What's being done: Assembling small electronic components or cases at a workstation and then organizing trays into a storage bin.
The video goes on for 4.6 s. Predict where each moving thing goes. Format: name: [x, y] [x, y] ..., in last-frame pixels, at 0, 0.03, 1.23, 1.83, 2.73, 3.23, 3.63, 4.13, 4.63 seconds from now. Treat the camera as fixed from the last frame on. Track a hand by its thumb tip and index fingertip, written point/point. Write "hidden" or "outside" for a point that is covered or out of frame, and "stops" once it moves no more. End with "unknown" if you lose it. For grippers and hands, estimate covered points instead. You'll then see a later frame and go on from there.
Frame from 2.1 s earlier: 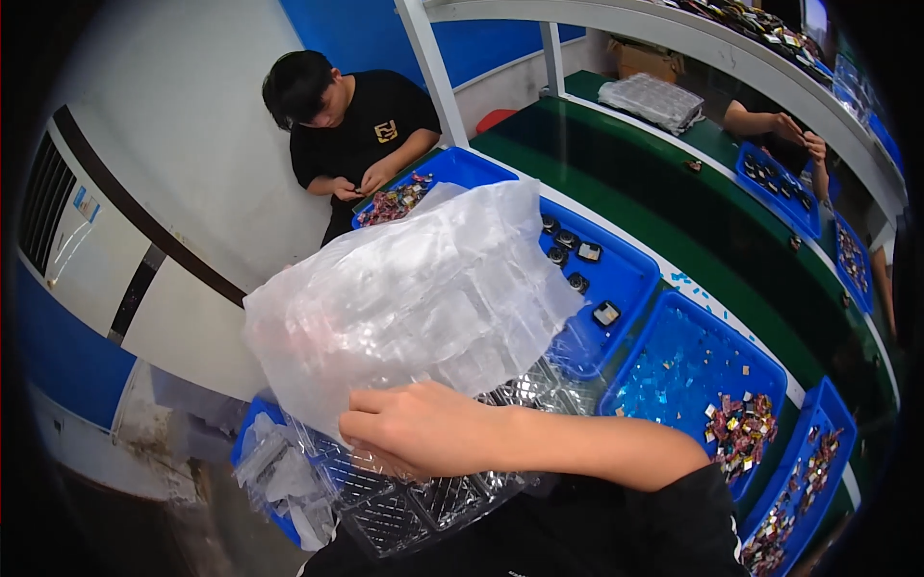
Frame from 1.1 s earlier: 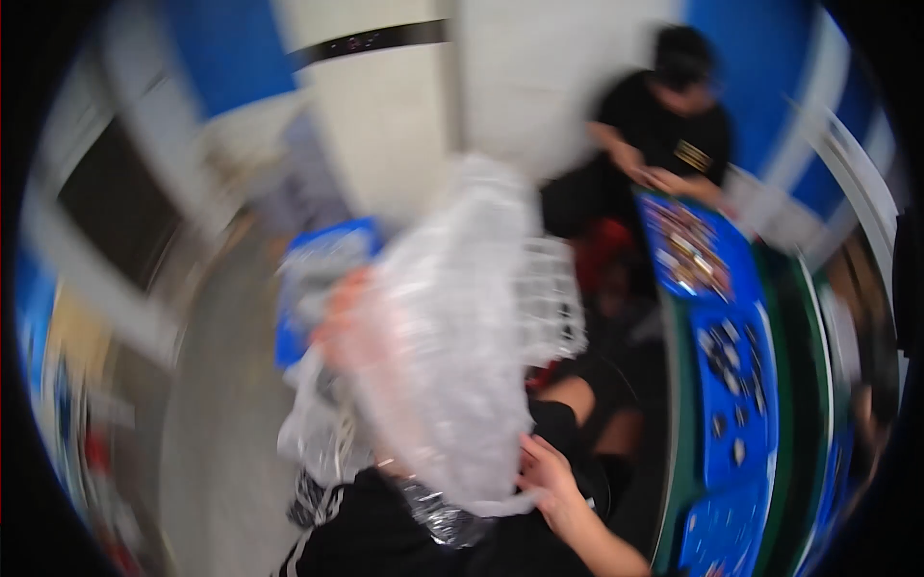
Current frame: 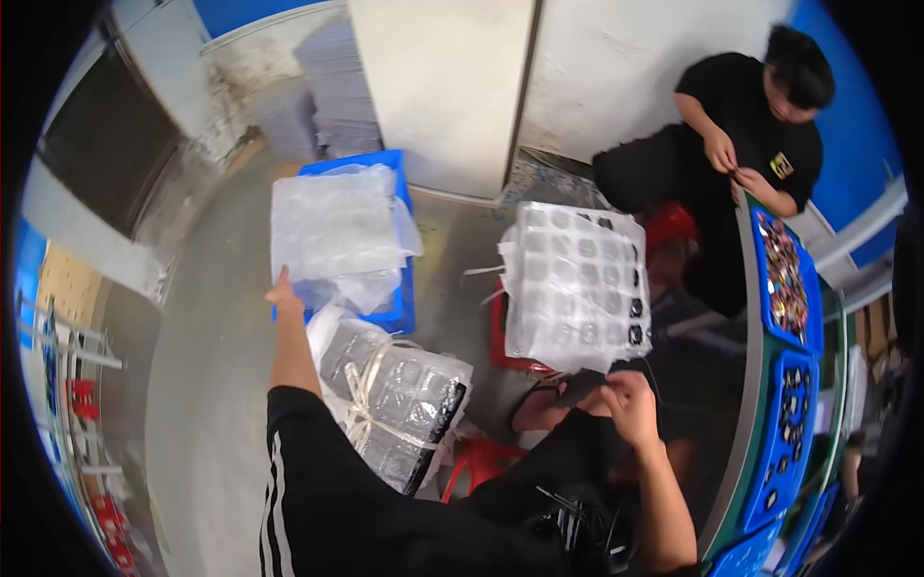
clear plastic compartment tray: [580, 286] [580, 286] [555, 285] [553, 282] [556, 287] [561, 305] [556, 313] [552, 319] [551, 335]
translucent white plastic sheet: [575, 286] [575, 286] [487, 265] [532, 281] [532, 282] [537, 298] [533, 307] [530, 309] [532, 321]
left hand: [285, 268]/[284, 278] [277, 269]/[276, 280] [434, 281]/[444, 273] [498, 312]/[485, 303] [498, 299]/[487, 273] [504, 313]/[495, 298] [498, 328]/[489, 304] [491, 336]/[481, 303] [479, 353]/[481, 315]
right hand: [607, 391]/[612, 378] [604, 383]/[610, 371] [628, 340]/[634, 340] [627, 312]/[631, 319] [624, 309]/[630, 297] [628, 342]/[636, 317] [625, 352]/[634, 329] [620, 357]/[636, 329] [630, 375]/[640, 343]

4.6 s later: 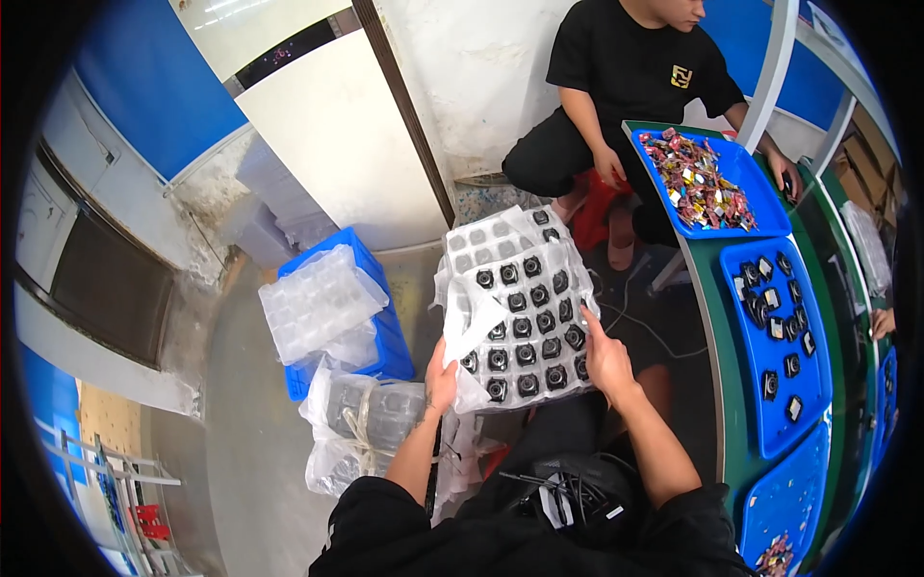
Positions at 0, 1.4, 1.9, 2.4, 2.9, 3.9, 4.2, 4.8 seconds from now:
clear plastic compartment tray: [520, 332] [792, 357] [774, 357] [765, 358] [766, 357] [728, 389] [753, 392] [709, 386]
translucent white plastic sheet: [505, 326] [797, 321] [775, 308] [765, 308] [766, 304] [764, 260] [772, 259] [825, 249]
left hand: [454, 366]/[446, 334] [734, 215]/[746, 238] [696, 248]/[701, 249] [694, 251]/[703, 255] [691, 256]/[695, 255] [701, 257]/[702, 262] [677, 275]/[700, 277] [687, 332]/[677, 295]
right hand: [590, 340]/[588, 308] [772, 471]/[775, 447] [708, 500]/[739, 469] [719, 487]/[720, 488] [721, 490]/[721, 492] [712, 325]/[726, 276] [733, 283]/[737, 272] [860, 190]/[860, 180]

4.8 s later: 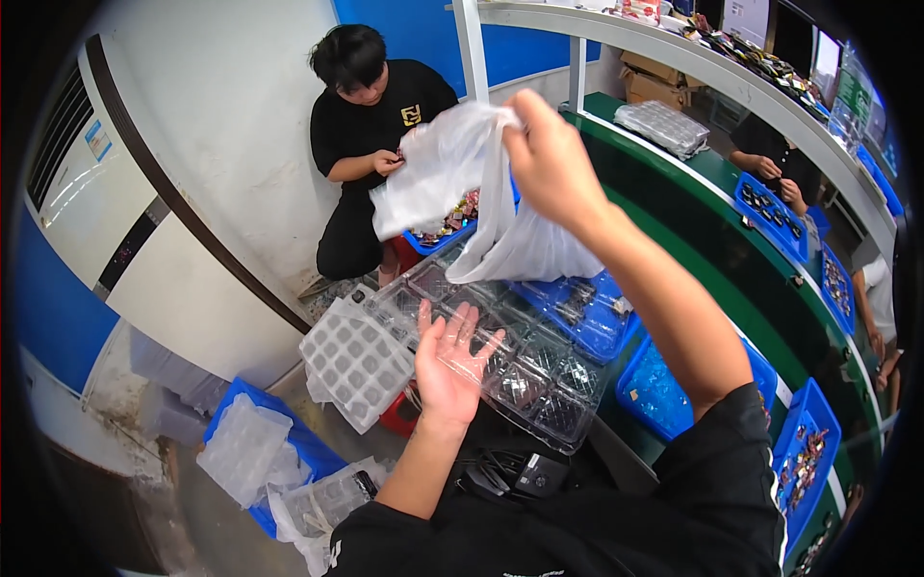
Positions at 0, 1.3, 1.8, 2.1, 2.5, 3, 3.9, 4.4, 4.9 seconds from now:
clear plastic compartment tray: [498, 343] [466, 375] [471, 372] [473, 377] [479, 315] [497, 274] [583, 203] [462, 315] [230, 478]
translucent white plastic sheet: [498, 195] [564, 219] [561, 214] [544, 166] [571, 153] [598, 167] [621, 164] [415, 248] [215, 469]
left hand: [438, 322]/[434, 299] [389, 349]/[410, 329] [396, 352]/[414, 328] [385, 355]/[406, 332] [372, 208]/[413, 209] [415, 134]/[436, 163] [553, 53]/[545, 63] [296, 344]/[324, 309] [226, 496]/[210, 497]
right hand: [506, 126]/[509, 117] [586, 146]/[587, 136] [599, 185]/[588, 173] [600, 132]/[593, 119] [636, 120]/[626, 94] [652, 135]/[643, 108] [656, 159]/[653, 148] [407, 353]/[394, 324] [388, 467]/[350, 447]

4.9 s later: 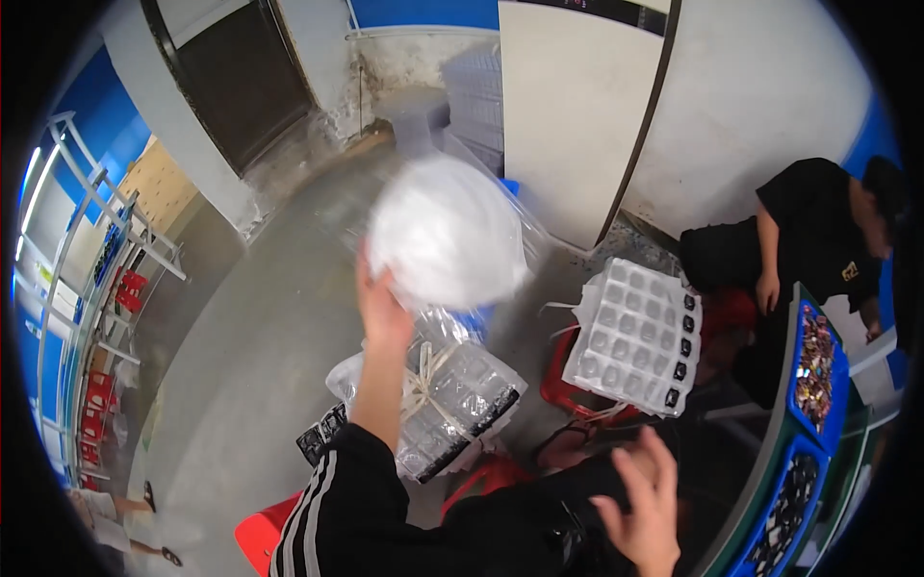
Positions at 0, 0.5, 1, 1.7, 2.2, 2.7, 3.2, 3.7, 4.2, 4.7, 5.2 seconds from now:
clear plastic compartment tray: [448, 260] [419, 228] [462, 241] stops
translucent white plastic sheet: [448, 235] [432, 247] [466, 256] stops
translucent white plastic sheet: [630, 335] [630, 335] [630, 335] [581, 309] [628, 321] [644, 330] [649, 330] [639, 329] [645, 332] [646, 330] [647, 324]
left hand: [415, 259]/[393, 232] [444, 280]/[458, 267] [525, 300]/[533, 289] [527, 301]/[525, 302] [637, 360]/[638, 337] [635, 377]/[636, 344] [622, 390]/[618, 359] [579, 358]/[570, 345] [588, 350]/[579, 344] [594, 348]/[590, 317] [583, 343]/[585, 319]
right hand: [616, 494]/[633, 452] [673, 499]/[692, 470] [662, 405]/[671, 411] [690, 393]/[696, 391] [674, 363]/[673, 364] [665, 367]/[665, 365] [675, 366]/[682, 365] [670, 375]/[691, 377] [673, 379]/[693, 379] [681, 377]/[697, 362] [690, 373]/[702, 353]

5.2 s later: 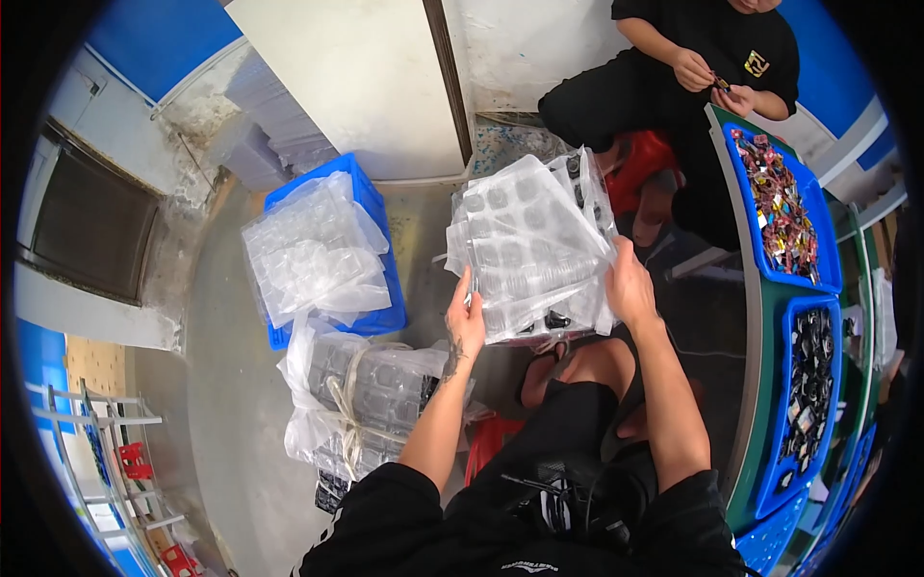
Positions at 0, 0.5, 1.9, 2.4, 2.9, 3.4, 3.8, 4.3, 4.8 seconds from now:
clear plastic compartment tray: [537, 250] [538, 263] [632, 331] [766, 428] [805, 440] [801, 445] [789, 452] [761, 426] [755, 443]
translucent white plastic sheet: [531, 242] [530, 258] [618, 352] [765, 426] [829, 441] [828, 440] [838, 437] [824, 424] hidden
left hand: [475, 294]/[463, 268] [474, 287]/[470, 287] [507, 333]/[500, 258] [762, 361]/[784, 306] [823, 329]/[834, 321] [827, 417]/[835, 348] [797, 449]/[819, 369] [776, 444]/[751, 383] [764, 447]/[757, 384]
right hand: [614, 269]/[618, 241] [614, 285]/[622, 262] [695, 420]/[721, 392] [763, 514]/[793, 502] [792, 525]/[800, 506] [777, 530]/[786, 511] [749, 531]/[792, 490] [754, 496]/[763, 494] unknown

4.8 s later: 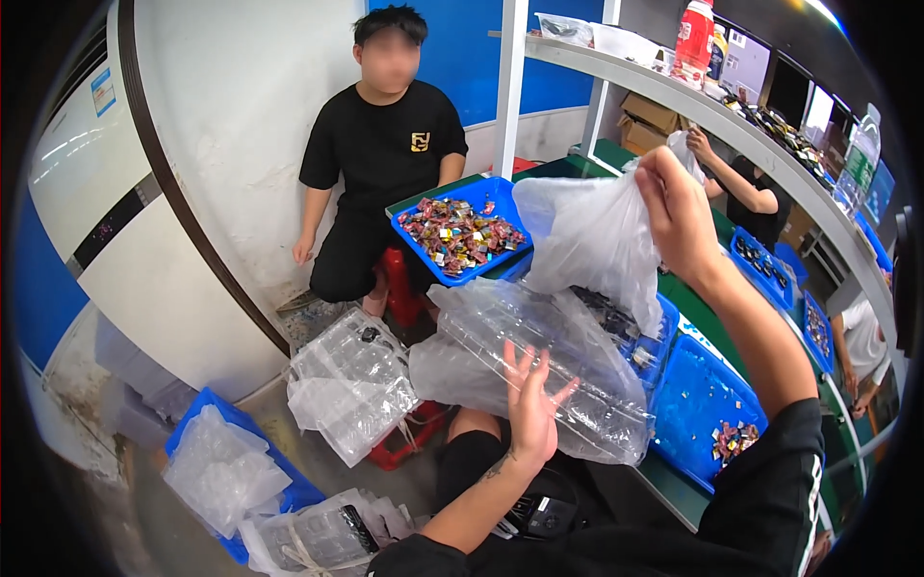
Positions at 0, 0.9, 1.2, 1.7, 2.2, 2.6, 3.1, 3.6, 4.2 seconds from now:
clear plastic compartment tray: [541, 372] [545, 376] [537, 373] [559, 272] [540, 295] [514, 285] [437, 364] [419, 400] [400, 418]
translucent white plastic sheet: [603, 238] [631, 187] [634, 193] [640, 173] [663, 186] [669, 173] [698, 180] [638, 216] [639, 346]
left hand: [539, 368]/[509, 343] [519, 366]/[500, 332] [506, 343]/[494, 318] [532, 170]/[525, 198] [497, 164]/[477, 195] [484, 134]/[477, 167] [313, 300]/[350, 267] [340, 415]/[348, 361] [354, 475]/[348, 437]
right hand: [639, 176]/[646, 176] [689, 32]/[690, 36] [662, 43]/[665, 45] [652, 58]/[653, 59] [700, 77]/[682, 78] [727, 65]/[711, 65] [799, 83]/[780, 57] [719, 53]/[718, 50] [610, 369]/[578, 353]

